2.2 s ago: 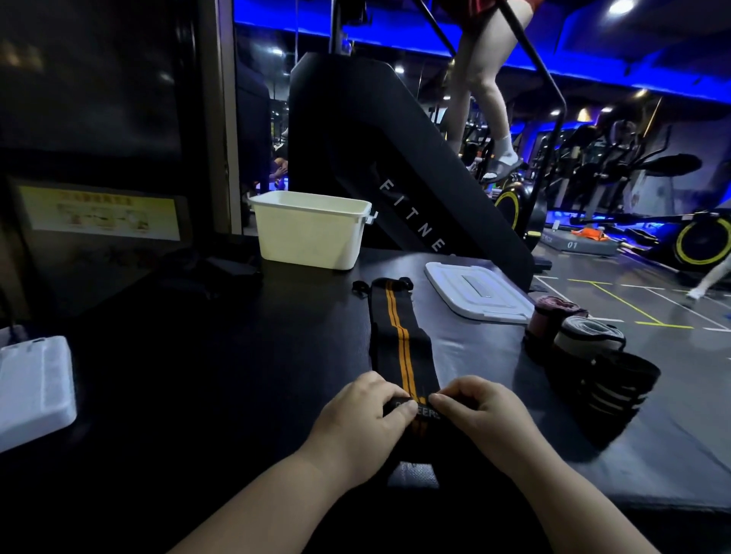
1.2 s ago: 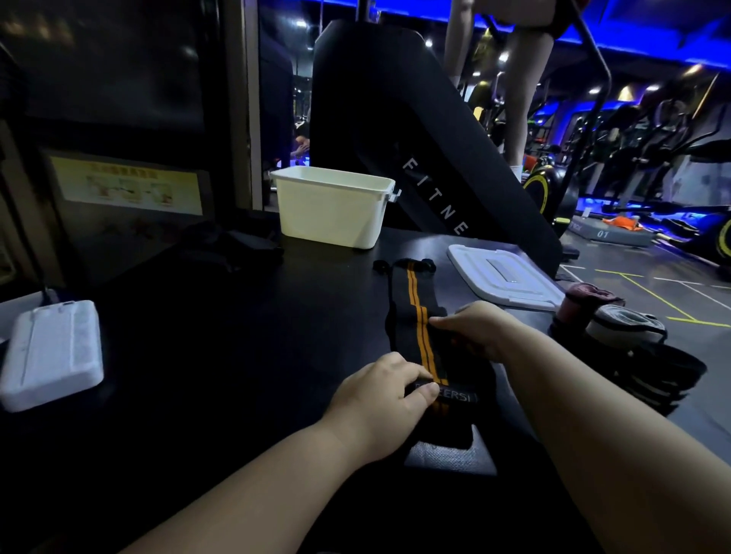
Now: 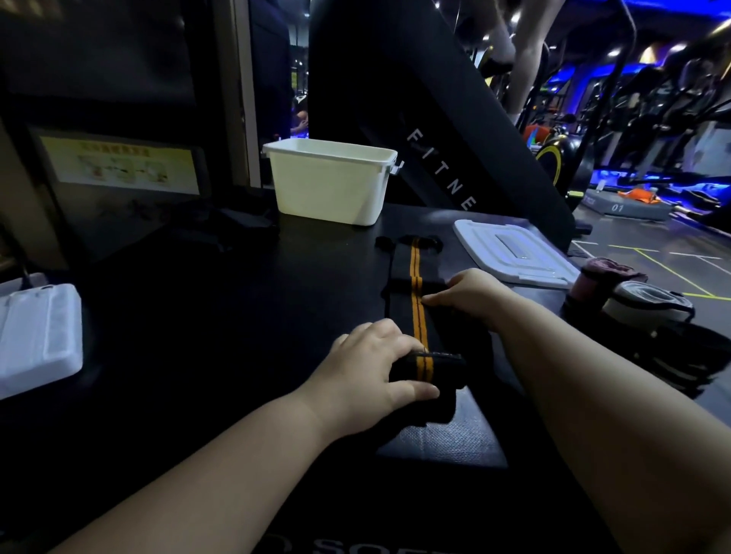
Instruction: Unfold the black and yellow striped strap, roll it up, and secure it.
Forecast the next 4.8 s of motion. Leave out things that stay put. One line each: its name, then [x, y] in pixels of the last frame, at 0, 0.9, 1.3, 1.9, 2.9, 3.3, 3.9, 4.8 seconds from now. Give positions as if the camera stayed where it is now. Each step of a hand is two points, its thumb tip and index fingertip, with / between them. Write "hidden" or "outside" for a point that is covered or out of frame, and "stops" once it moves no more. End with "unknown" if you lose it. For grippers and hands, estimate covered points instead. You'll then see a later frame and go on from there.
left hand: [441, 383]/[432, 350] [442, 376]/[430, 354] [442, 374]/[430, 348] [425, 366]/[424, 349] [423, 332]/[402, 336] [415, 353]/[420, 332] [418, 346]/[407, 330] [415, 355]/[419, 331]
right hand: [417, 300]/[449, 303] [412, 278]/[435, 280] [424, 277]/[422, 270] [433, 376]/[431, 351] [436, 348]/[441, 344] [437, 336]/[444, 335] [439, 366]/[441, 328] [450, 327]/[440, 336]

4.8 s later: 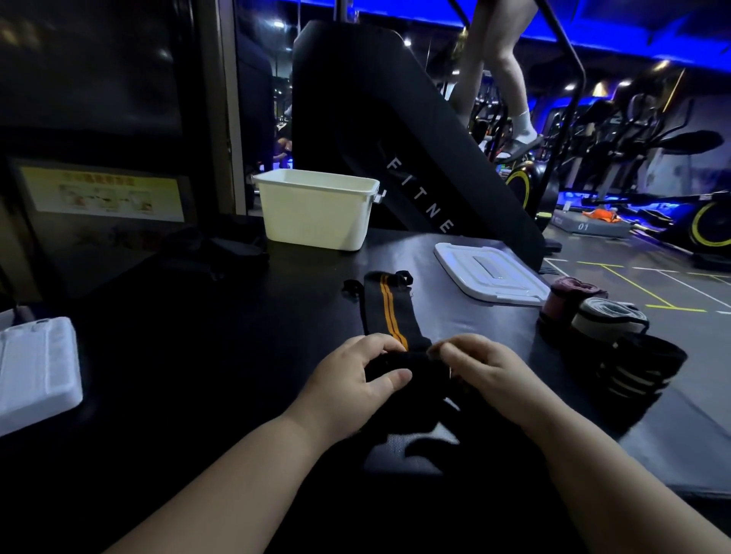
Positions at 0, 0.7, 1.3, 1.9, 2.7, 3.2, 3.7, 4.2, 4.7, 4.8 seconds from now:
left hand: [407, 372]/[410, 349] [409, 367]/[412, 349] [406, 357]/[406, 342] [405, 354]/[403, 341] [404, 381]/[393, 329] [402, 371]/[390, 323] [401, 347]/[383, 352] [395, 340]/[374, 373] [416, 368]/[392, 328] [416, 366]/[393, 332]
right hand: [438, 344]/[429, 353] [401, 334]/[403, 323] [399, 322]/[397, 299] [401, 318]/[391, 298] [413, 369]/[406, 336] [417, 383]/[413, 339] [423, 351]/[421, 361] [424, 358]/[414, 348] [423, 350]/[418, 337] [423, 351]/[421, 346]

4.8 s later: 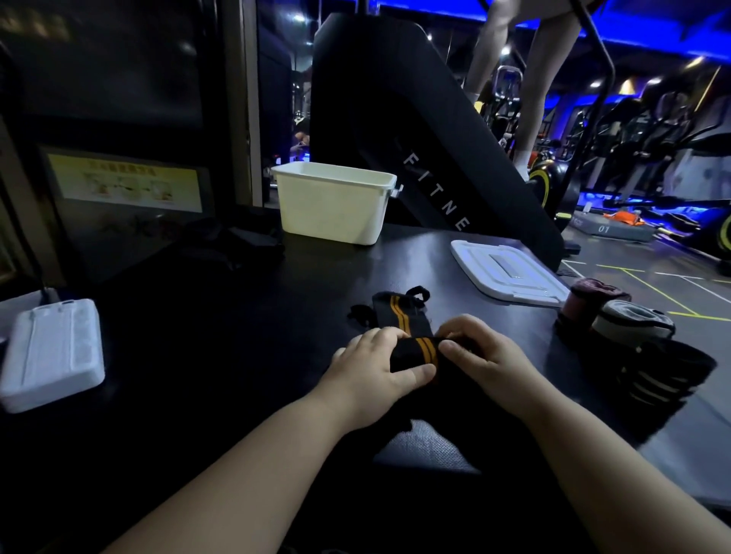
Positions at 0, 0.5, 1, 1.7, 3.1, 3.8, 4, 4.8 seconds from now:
black and yellow striped strap: [419, 345] [422, 352] [424, 348] [421, 346] [426, 342] [417, 327] [409, 322] [393, 326]
left hand: [431, 361]/[408, 327] [426, 349]/[407, 323] [422, 367]/[412, 332] [421, 359]/[407, 326] [421, 351]/[392, 315] [392, 329]/[382, 333] [395, 324]/[384, 311] [414, 355]/[392, 311]
right hand: [438, 346]/[436, 341] [444, 382]/[434, 343] [443, 382]/[435, 333] [445, 334]/[433, 335] [438, 352]/[435, 337] [428, 340]/[441, 338] [414, 346]/[440, 333] [414, 343]/[430, 316]

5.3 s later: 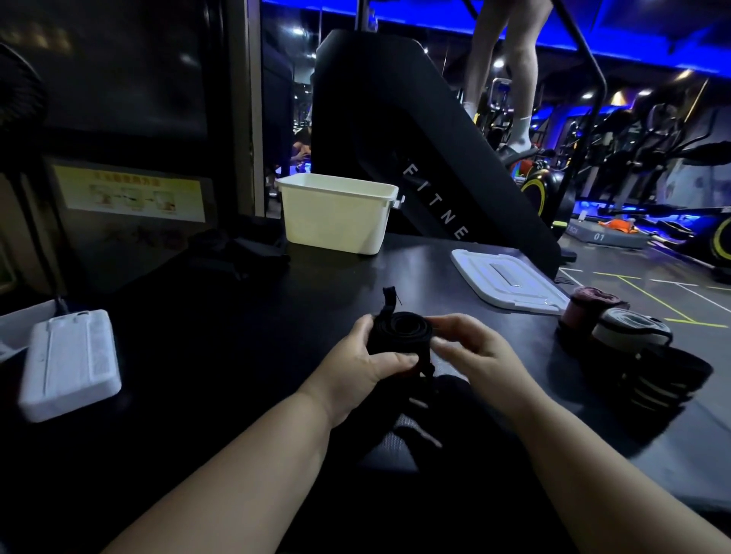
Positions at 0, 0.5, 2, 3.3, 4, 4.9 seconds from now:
black and yellow striped strap: [402, 339] [409, 344] [414, 350] [398, 341] [399, 337] [394, 332]
left hand: [422, 359]/[407, 325] [415, 363]/[412, 325] [410, 372]/[417, 330] [402, 339]/[398, 319] [395, 332]/[399, 314] [402, 325]/[386, 311]
right hand: [430, 342]/[421, 324] [406, 293]/[387, 288] [447, 348]/[450, 331] [421, 333]/[452, 342] [412, 345]/[426, 338] [409, 360]/[420, 347]

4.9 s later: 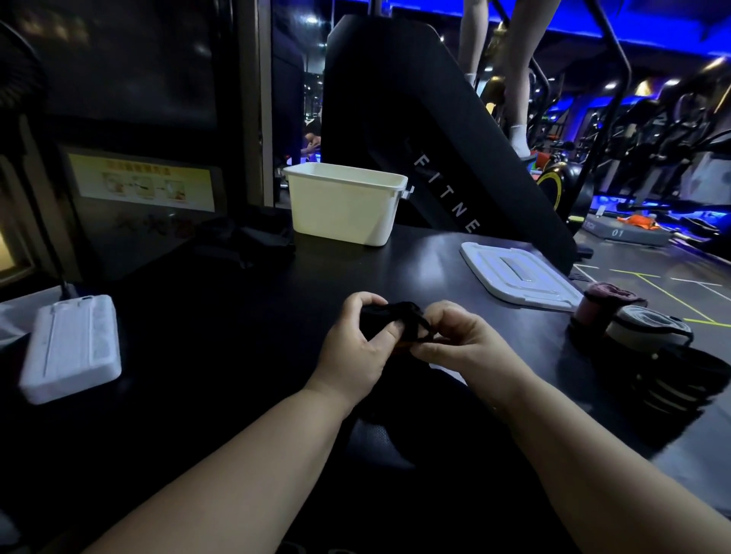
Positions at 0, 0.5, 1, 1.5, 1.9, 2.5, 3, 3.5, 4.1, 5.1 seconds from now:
black and yellow striped strap: [395, 324] [411, 333] [406, 331] [407, 328] [410, 326] [411, 324] [414, 323] [417, 325] [412, 324] [402, 328]
left hand: [404, 317]/[388, 302] [401, 335]/[406, 312] [404, 331]/[406, 307] [412, 325]/[411, 302] [402, 328]/[408, 306] [411, 330]/[408, 312] [413, 319]/[394, 309] [410, 330]/[399, 322] [401, 342]/[383, 339] [375, 307]/[377, 304]
right hand: [410, 353]/[422, 340] [423, 347]/[436, 331] [418, 345]/[427, 336] [412, 343]/[426, 328] [412, 347]/[418, 323] [412, 351]/[422, 318] [414, 343]/[425, 314] [412, 345]/[431, 333] [408, 346]/[438, 341] [417, 339]/[413, 303]

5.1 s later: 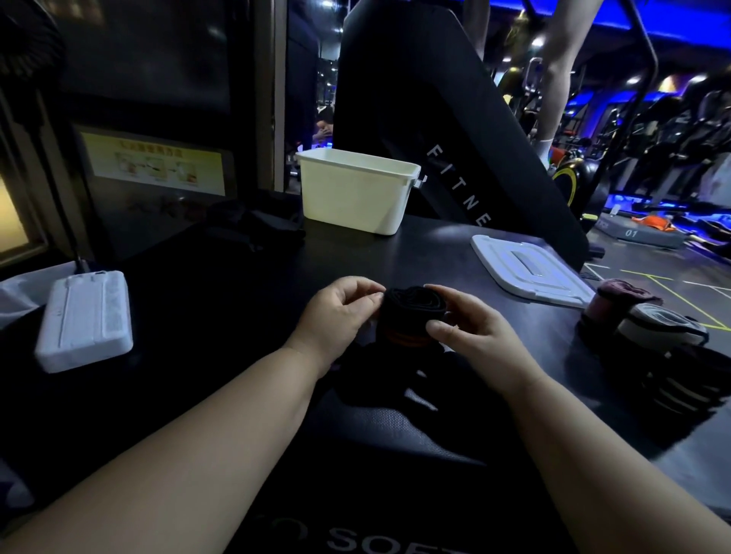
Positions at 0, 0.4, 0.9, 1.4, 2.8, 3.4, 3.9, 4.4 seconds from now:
black and yellow striped strap: [411, 315] [411, 314] [420, 314] [416, 313] [442, 309] [422, 312] [420, 320] [432, 315]
left hand: [385, 293]/[387, 291] [383, 295]/[383, 300] [407, 307]/[414, 289] [406, 330]/[408, 292] [413, 318]/[417, 300] [380, 282]/[390, 289] [373, 286]/[366, 282] [378, 284]/[386, 290]
right hand: [426, 327]/[423, 291] [431, 328]/[424, 291] [426, 323]/[427, 296] [422, 323]/[424, 295] [431, 315]/[448, 285] [425, 337]/[428, 287] [427, 345]/[420, 293] [418, 340]/[432, 293]

